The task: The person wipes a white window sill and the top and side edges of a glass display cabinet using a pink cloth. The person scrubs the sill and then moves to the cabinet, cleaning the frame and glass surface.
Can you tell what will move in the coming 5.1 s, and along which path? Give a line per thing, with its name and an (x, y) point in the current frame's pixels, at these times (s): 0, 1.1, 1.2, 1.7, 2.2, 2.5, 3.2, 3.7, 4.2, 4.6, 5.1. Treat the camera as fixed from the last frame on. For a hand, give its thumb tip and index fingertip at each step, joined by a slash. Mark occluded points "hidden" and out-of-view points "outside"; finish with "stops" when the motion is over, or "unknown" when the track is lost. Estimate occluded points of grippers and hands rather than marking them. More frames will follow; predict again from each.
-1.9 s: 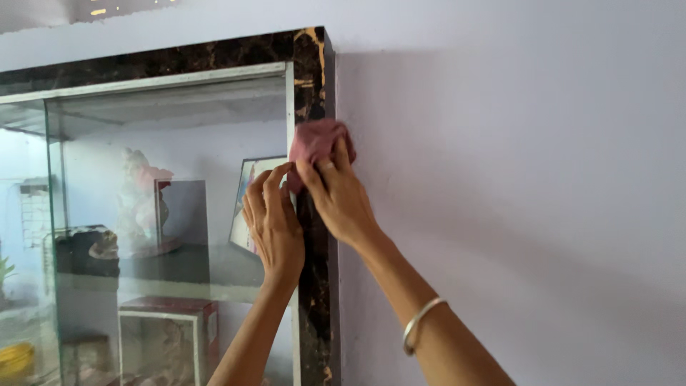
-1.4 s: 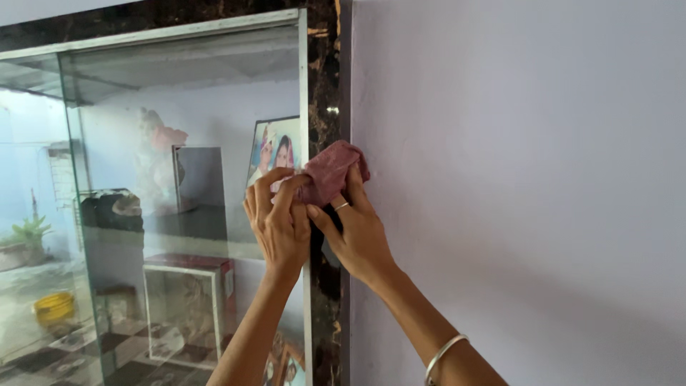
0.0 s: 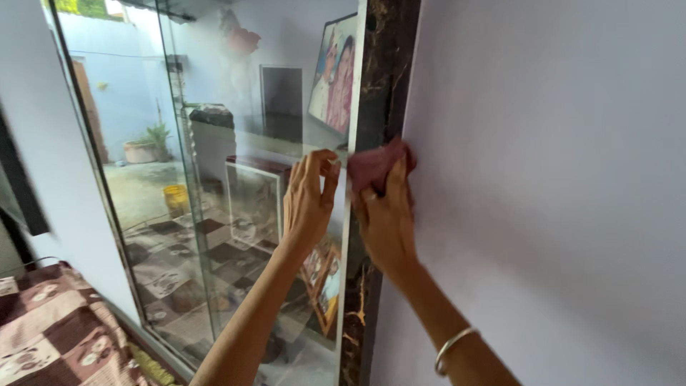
pink cloth: (379, 168) (383, 116) (389, 76) (374, 156) (376, 82) (383, 91) (378, 118) (385, 89) (370, 71) (381, 107) (374, 103)
left hand: (329, 169)/(329, 156) (329, 164)/(329, 158) (330, 162)/(328, 157) (323, 168)/(323, 160) (332, 169)/(332, 163) (310, 108)/(296, 79) (349, 43)/(319, 4) (345, 50)/(315, 7) (341, 53)/(312, 10) (340, 48)/(314, 8) (342, 55)/(315, 16)
right hand: (352, 190)/(357, 172) (357, 144)/(366, 129) (361, 109)/(370, 98) (337, 185)/(352, 158) (340, 123)/(356, 88) (350, 136)/(361, 105) (343, 159)/(354, 132) (360, 120)/(363, 105) (352, 96)/(345, 71) (354, 137)/(348, 107) (359, 131)/(351, 100)

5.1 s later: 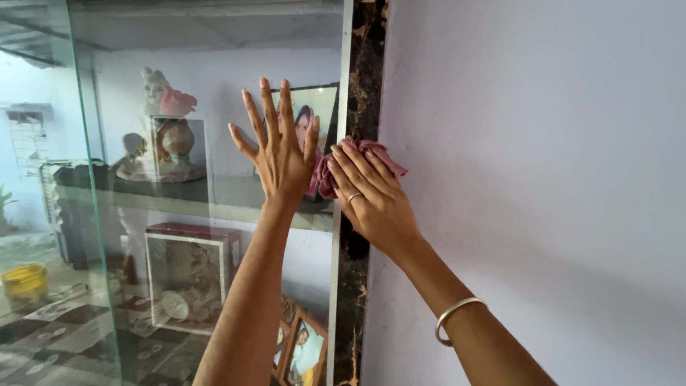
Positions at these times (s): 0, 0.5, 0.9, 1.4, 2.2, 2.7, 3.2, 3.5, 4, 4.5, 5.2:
pink cloth: (354, 163) (354, 213) (353, 162) (359, 242) (363, 227) (358, 199) (359, 214) (360, 245) (360, 229) (415, 78) (568, 128)
left hand: (313, 120)/(284, 84) (310, 122)/(280, 86) (312, 125)/(281, 88) (317, 142)/(294, 107) (314, 164)/(290, 132) (314, 168)/(290, 137) (321, 198)/(296, 166) (321, 208)/(296, 177) (316, 203)/(297, 170) (350, 109)/(337, 60) (558, 104)/(542, 79)
right hand: (339, 190)/(332, 161) (340, 242)/(326, 218) (337, 189)/(328, 161) (342, 255)/(328, 244) (353, 238)/(373, 208) (349, 214)/(369, 184) (341, 229)/(375, 193) (337, 258)/(374, 224) (351, 247)/(358, 216) (413, 108)/(425, 60) (597, 89)/(577, 79)

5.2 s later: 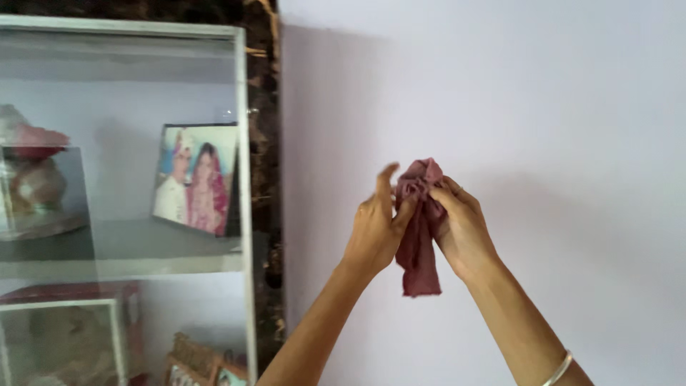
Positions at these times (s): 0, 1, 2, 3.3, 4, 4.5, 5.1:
pink cloth: (419, 220) (282, 7) outside outside outside outside outside
left hand: (408, 200)/(394, 172) outside outside outside outside outside outside
right hand: (436, 187)/(422, 174) (316, 0)/outside (172, 49)/(182, 55) outside outside outside outside

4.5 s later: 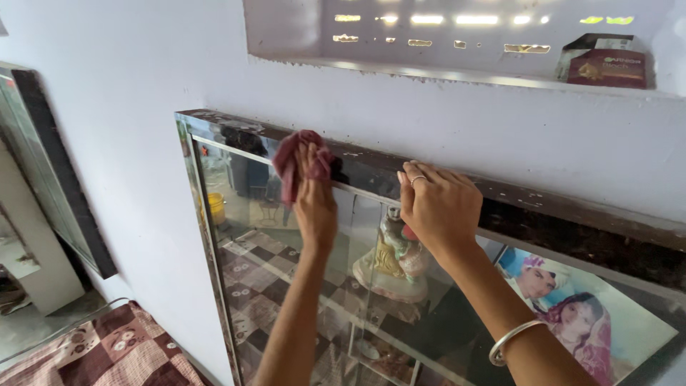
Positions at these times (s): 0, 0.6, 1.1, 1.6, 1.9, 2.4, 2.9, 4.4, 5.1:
pink cloth: (302, 161) (266, 140) (263, 131) (269, 164) (244, 134) (250, 153) (249, 154) (248, 143) (231, 132)
left hand: (323, 169)/(322, 148) (291, 139)/(290, 133) (282, 133)/(277, 124) (267, 126)/(259, 118) (246, 109)/(233, 89) (255, 127)/(253, 116) (255, 126)/(251, 112) (275, 125)/(270, 122) (233, 113)/(239, 116)
right hand: (405, 173)/(408, 167) (399, 159)/(405, 160) (380, 144)/(388, 144) (304, 125)/(317, 131) (306, 125)/(318, 127) (294, 125)/(304, 117) (298, 122)/(296, 112) (315, 131)/(332, 146) (315, 130)/(333, 143)

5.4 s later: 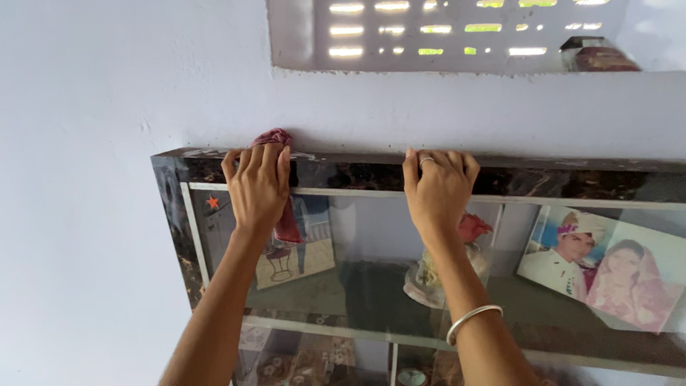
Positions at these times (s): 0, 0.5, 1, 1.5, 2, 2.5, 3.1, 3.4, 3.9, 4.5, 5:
pink cloth: (275, 177) (282, 177) (293, 184) (198, 190) (184, 191) (173, 206) (51, 287) (41, 304) outside outside outside
left hand: (284, 149)/(279, 154) (292, 152)/(283, 156) (302, 173)/(298, 155) (202, 172)/(190, 158) (166, 155)/(164, 162) (150, 164)/(156, 176) (39, 258)/(60, 237) (18, 285)/(19, 283) outside outside outside
right hand: (409, 150)/(416, 164) (415, 157)/(420, 166) (310, 152)/(316, 157) (241, 156)/(266, 180) (239, 163)/(259, 174) (173, 196)/(177, 194) (67, 261)/(59, 225) (55, 261)/(53, 253) outside outside outside

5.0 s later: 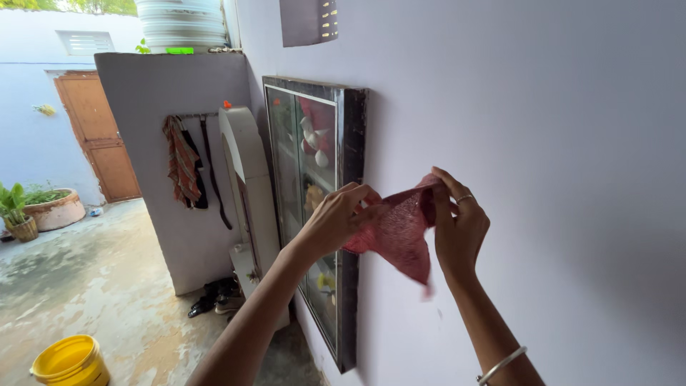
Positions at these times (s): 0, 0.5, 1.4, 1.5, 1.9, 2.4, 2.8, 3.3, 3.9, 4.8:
pink cloth: (399, 227) (415, 210) (427, 138) (424, 134) (422, 135) (414, 133) (428, 152) (433, 145) (415, 135) (357, 180)
left hand: (383, 207)/(377, 204) (364, 203)/(361, 198) (369, 147)/(368, 107) (365, 145)/(362, 105) (361, 145)/(366, 114) (365, 145)/(356, 111) (382, 137)/(370, 116) (388, 145)/(367, 122) (374, 150)/(369, 124) (362, 155)/(369, 145)
right hand: (441, 185)/(436, 169) (444, 186)/(441, 167) (392, 107)/(396, 124) (379, 107)/(384, 119) (403, 118)/(398, 124) (394, 112)/(407, 135) (384, 186)/(412, 166) (389, 160)/(417, 141) (379, 148)/(399, 126) (398, 152)/(383, 164)

